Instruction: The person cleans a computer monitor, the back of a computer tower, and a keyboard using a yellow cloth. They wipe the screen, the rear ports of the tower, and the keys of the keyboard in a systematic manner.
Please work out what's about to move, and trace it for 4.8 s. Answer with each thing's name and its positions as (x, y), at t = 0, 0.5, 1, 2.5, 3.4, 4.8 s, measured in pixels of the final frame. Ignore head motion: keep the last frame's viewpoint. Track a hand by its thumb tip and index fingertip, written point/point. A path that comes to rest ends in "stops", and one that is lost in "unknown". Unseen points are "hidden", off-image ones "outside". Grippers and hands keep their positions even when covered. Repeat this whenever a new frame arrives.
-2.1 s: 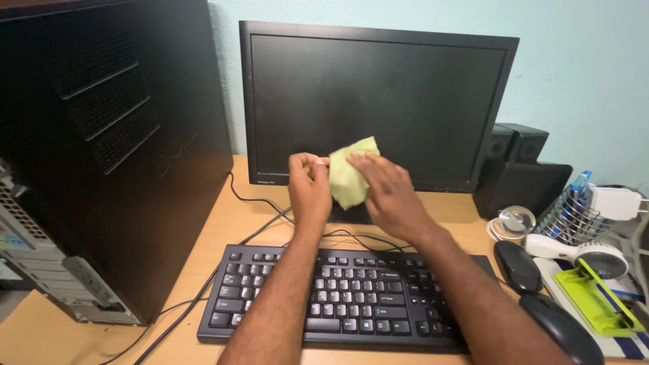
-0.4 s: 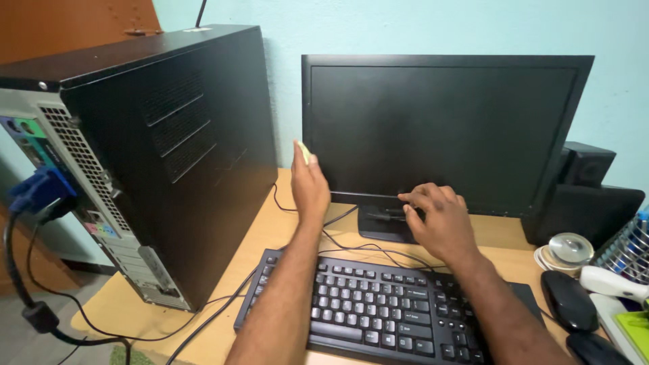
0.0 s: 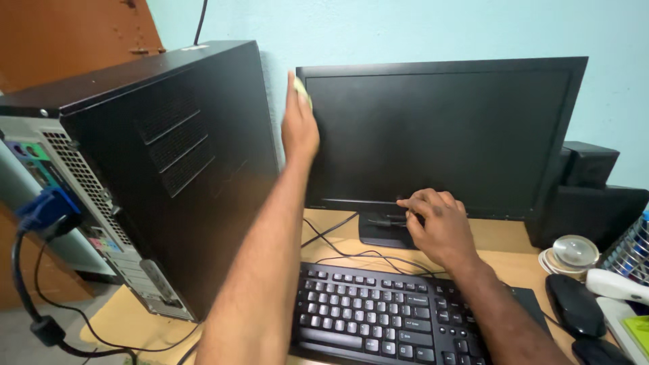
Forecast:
yellow-green cloth: (301, 91) (305, 63) (311, 197) (329, 186) (335, 202) (318, 192)
left hand: (305, 93)/(287, 68) (303, 64)/(294, 41) (311, 189)/(319, 195) (340, 216)/(334, 164) (337, 224)/(345, 190) (313, 190)/(314, 189)

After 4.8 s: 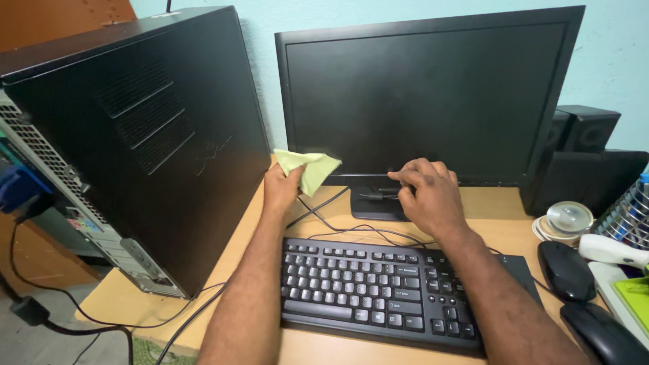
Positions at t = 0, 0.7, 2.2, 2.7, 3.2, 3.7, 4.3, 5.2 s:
yellow-green cloth: (307, 168) (318, 168) (303, 122) (312, 62) (532, 45) (369, 63) (497, 172) (410, 139)
left hand: (302, 167)/(304, 165) (315, 167)/(296, 160) (276, 150)/(273, 124) (296, 171)/(291, 125) (296, 170)/(289, 123) (299, 169)/(294, 125) (299, 168)/(294, 123) (346, 182)/(348, 173)
right hand: (406, 188)/(393, 177) (388, 191)/(383, 175) (310, 166)/(303, 119) (316, 107)/(315, 56) (474, 80)/(525, 49) (362, 116)/(376, 60) (453, 218)/(493, 190) (405, 183)/(411, 144)

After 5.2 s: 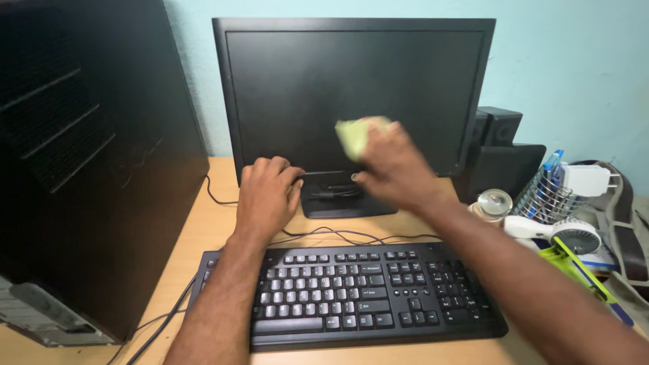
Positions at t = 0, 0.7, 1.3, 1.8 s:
yellow-green cloth: (360, 137) (320, 164) (326, 156) (316, 130)
right hand: (358, 181)/(361, 142) (325, 206)/(307, 163) (335, 203)/(321, 155) (317, 177)/(315, 126)

